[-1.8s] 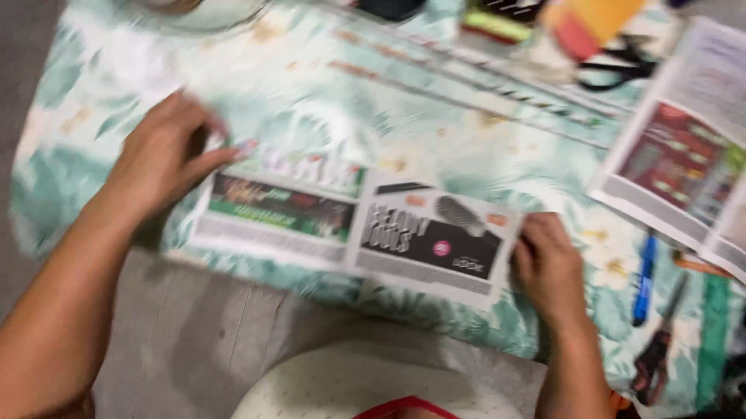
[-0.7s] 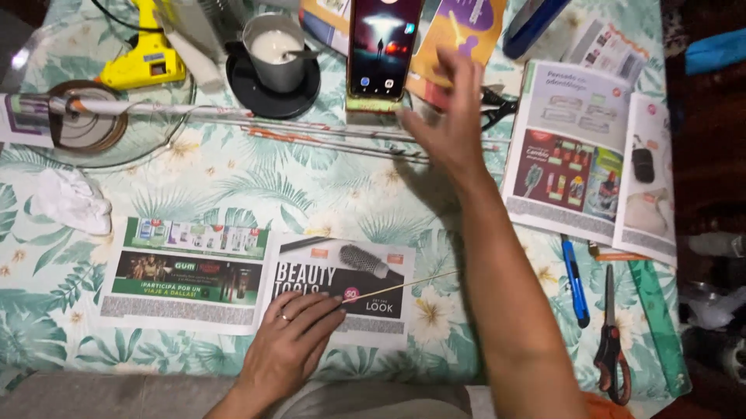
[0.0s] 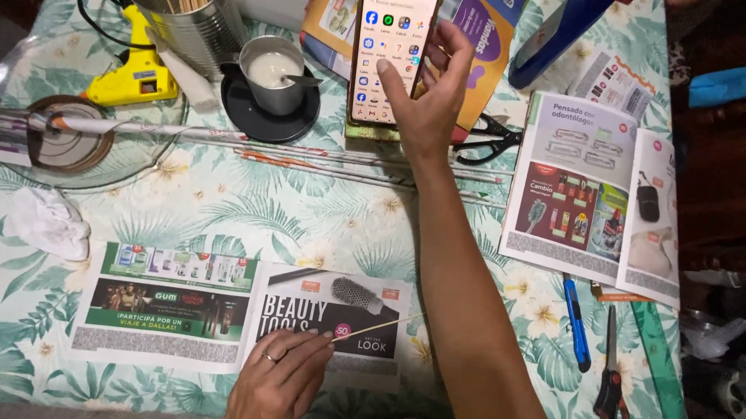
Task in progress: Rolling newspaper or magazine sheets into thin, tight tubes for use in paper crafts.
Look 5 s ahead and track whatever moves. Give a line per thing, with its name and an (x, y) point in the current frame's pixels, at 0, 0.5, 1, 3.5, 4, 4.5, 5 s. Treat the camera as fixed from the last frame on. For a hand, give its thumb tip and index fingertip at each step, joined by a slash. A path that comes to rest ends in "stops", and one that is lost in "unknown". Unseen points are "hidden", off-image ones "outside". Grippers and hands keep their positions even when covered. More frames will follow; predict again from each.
thin wooden skewer: (356, 333) (350, 332) (353, 330) (342, 334) (370, 345) (399, 372) (415, 375)
left hand: (327, 365)/(332, 348) (322, 363)/(326, 347) (324, 361)/(330, 348) (321, 356)/(326, 346) (345, 386)/(337, 349) (347, 381)/(356, 378) (357, 380)/(364, 379)
right hand: (384, 62)/(437, 29) (385, 93)/(410, 47) (408, 65)/(411, 38) unknown

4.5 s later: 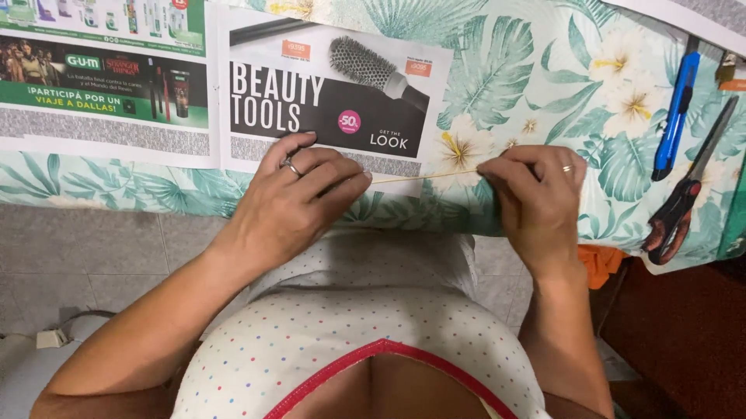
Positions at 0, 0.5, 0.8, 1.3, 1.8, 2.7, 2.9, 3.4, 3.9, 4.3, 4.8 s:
printed magazine sheet strip: (217, 84) (218, 91) (211, 91) (207, 91) (201, 87) (203, 90) (203, 92) (203, 90) (201, 89) (216, 85) (221, 82)
thin wooden skewer: (422, 177) (443, 181) (459, 179) (462, 177) (467, 175) (463, 174) (462, 175) (461, 173) (459, 173) (442, 170) (444, 171)
left hand: (354, 185)/(365, 180) (367, 185)/(376, 184) (389, 192)/(394, 188) (381, 191)/(401, 186) (371, 181)/(399, 182) (364, 183)/(384, 182) (364, 183)/(387, 178) (367, 179)/(385, 176) (369, 182)/(378, 186) (369, 197)/(374, 193) (380, 189)/(382, 187)
right hand: (491, 164)/(482, 166) (428, 191)/(427, 193) (425, 187)/(419, 176) (429, 183)/(425, 178) (429, 178)/(426, 178) (415, 175)/(419, 182) (415, 174)/(419, 180) (411, 173)/(419, 179) (407, 171)/(418, 181) (407, 174)/(428, 178) (406, 168)/(418, 174)

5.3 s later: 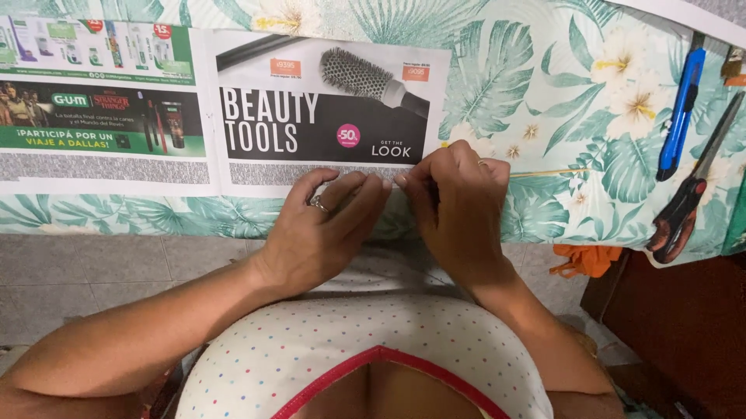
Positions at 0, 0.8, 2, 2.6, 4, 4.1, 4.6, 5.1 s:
thin wooden skewer: (445, 178) (446, 179) (425, 185) (435, 180) (539, 141) (523, 153) (466, 189) (462, 191)
left hand: (371, 208)/(381, 198) (372, 217)/(387, 191) (386, 217)/(386, 190) (388, 222)/(389, 195) (379, 208)/(376, 205) (387, 204)/(373, 201) (352, 197)/(383, 201) (359, 200)/(381, 210)
right hand: (401, 172)/(415, 181) (437, 184)/(439, 180) (410, 206)/(403, 186) (476, 165)/(467, 166) (508, 148)/(516, 145) (485, 161)/(489, 160) (430, 215)/(440, 195) (432, 194)/(433, 192)

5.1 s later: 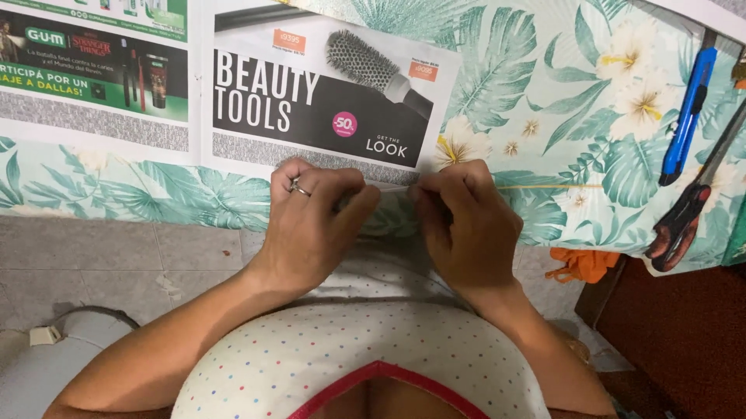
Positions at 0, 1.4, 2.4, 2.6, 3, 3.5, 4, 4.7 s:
printed magazine sheet strip: (200, 79) (204, 80) (195, 91) (195, 85) (193, 86) (196, 93) stops
thin wooden skewer: (455, 187) (453, 181) (446, 184) (438, 182) (421, 178) (385, 180) (385, 181) (377, 173)
left hand: (348, 192)/(370, 203) (350, 199)/(373, 193) (368, 216)/(382, 181) (369, 205)/(380, 180) (369, 202)/(379, 177) (355, 221)/(380, 183) (359, 226)/(344, 165) (332, 213)/(329, 148)
right hand: (424, 189)/(425, 187) (407, 177)/(419, 187) (489, 184)/(487, 180) (504, 169)/(493, 177) (485, 163)/(457, 174) (387, 223)/(386, 192) (356, 234)/(374, 181) (343, 227)/(358, 175)

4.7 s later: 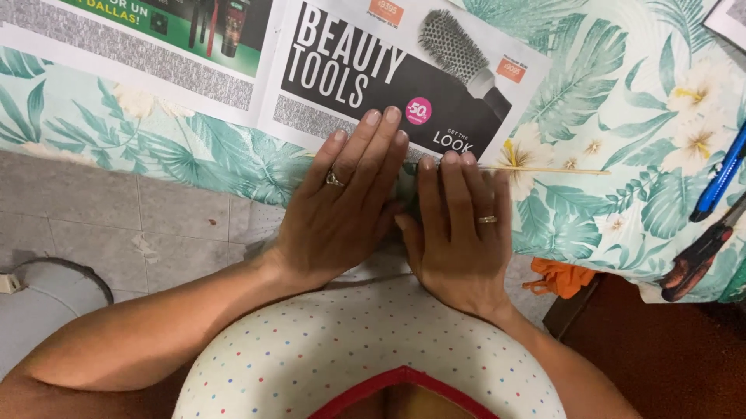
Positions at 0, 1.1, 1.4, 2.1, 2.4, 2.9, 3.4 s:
printed magazine sheet strip: (275, 49) (273, 43) (271, 42) (274, 39) (272, 35) (277, 31) (276, 22)
thin wooden skewer: (452, 165) (462, 141) (466, 131) (467, 114) (474, 99) (481, 85) (481, 62)
left hand: (401, 201)/(403, 131) (395, 159)/(406, 91) (388, 148)/(399, 78) (385, 118)/(386, 44) (362, 108)/(380, 28) (340, 81)/outside (334, 41)/outside
right hand: (404, 216)/(424, 164) (408, 190)/(414, 145) (410, 175)/(416, 129) (405, 156)/(408, 117) (392, 161)/(409, 99) (397, 140)/(405, 95) (388, 126)/(395, 76)

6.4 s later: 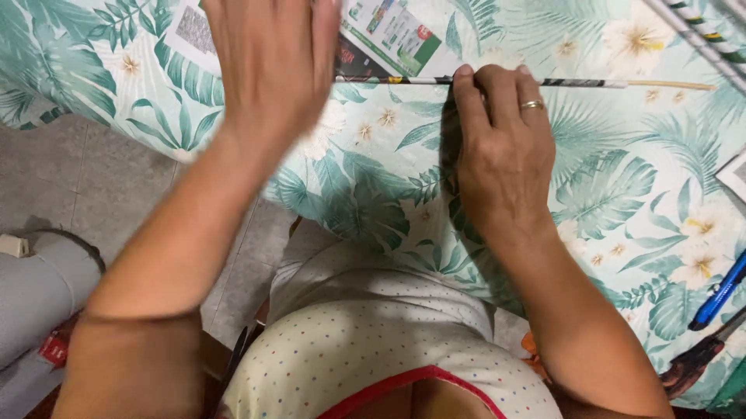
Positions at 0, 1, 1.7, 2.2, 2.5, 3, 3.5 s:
printed magazine sheet strip: (356, 52) (340, 30) (334, 45) (364, 69) (391, 23) outside outside
thin wooden skewer: (554, 83) (599, 181) (558, 230) (473, 275) (457, 286) (491, 260) (482, 263)
right hand: (477, 95)/(467, 68) (469, 139)/(484, 116) (568, 220)/(562, 221) (478, 263)/(465, 282) (468, 271)/(464, 295) (499, 259)/(488, 261) (486, 271)/(489, 249)

